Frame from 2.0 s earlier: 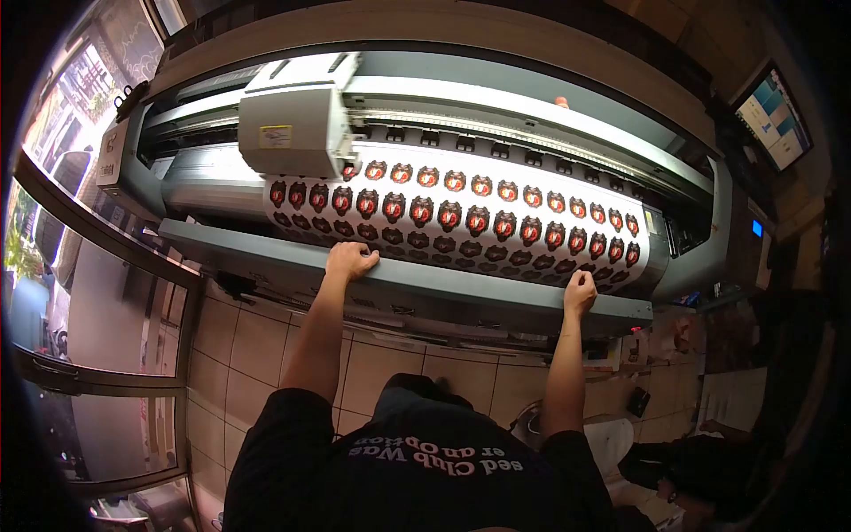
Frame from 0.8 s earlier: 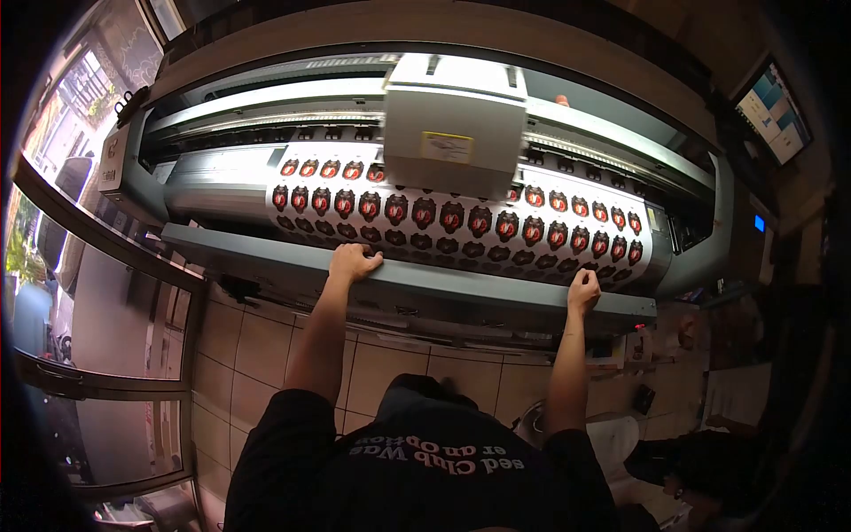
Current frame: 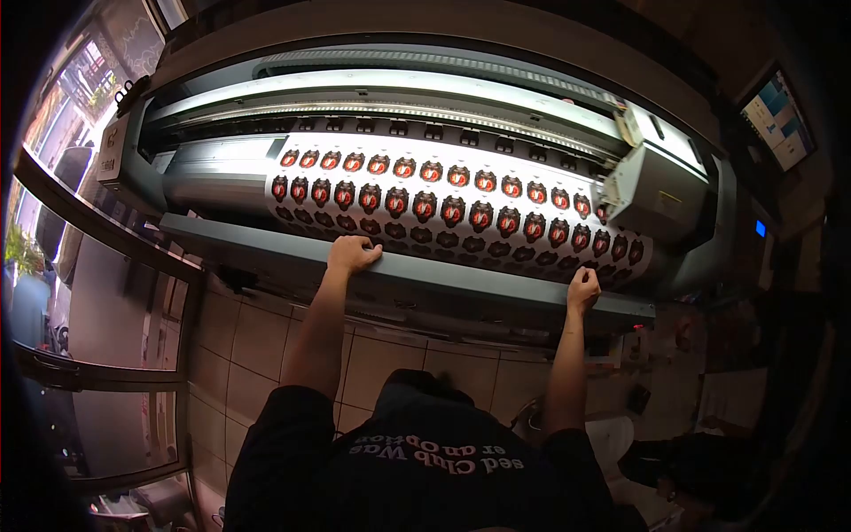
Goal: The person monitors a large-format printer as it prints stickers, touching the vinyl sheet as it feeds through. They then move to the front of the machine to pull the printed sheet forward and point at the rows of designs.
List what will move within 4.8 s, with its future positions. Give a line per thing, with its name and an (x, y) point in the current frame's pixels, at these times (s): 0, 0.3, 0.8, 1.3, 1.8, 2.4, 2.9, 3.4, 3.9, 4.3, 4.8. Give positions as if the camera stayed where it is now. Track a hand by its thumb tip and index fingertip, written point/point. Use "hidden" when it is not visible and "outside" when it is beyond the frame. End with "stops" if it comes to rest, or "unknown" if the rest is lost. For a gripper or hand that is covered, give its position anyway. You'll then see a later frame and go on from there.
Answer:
right hand: (584, 267)/(583, 273) (584, 265)/(583, 272) (585, 265)/(583, 272) (583, 266)/(582, 271) (578, 268)/(578, 273) (536, 281)/(542, 278) (474, 271)/(482, 270) stops

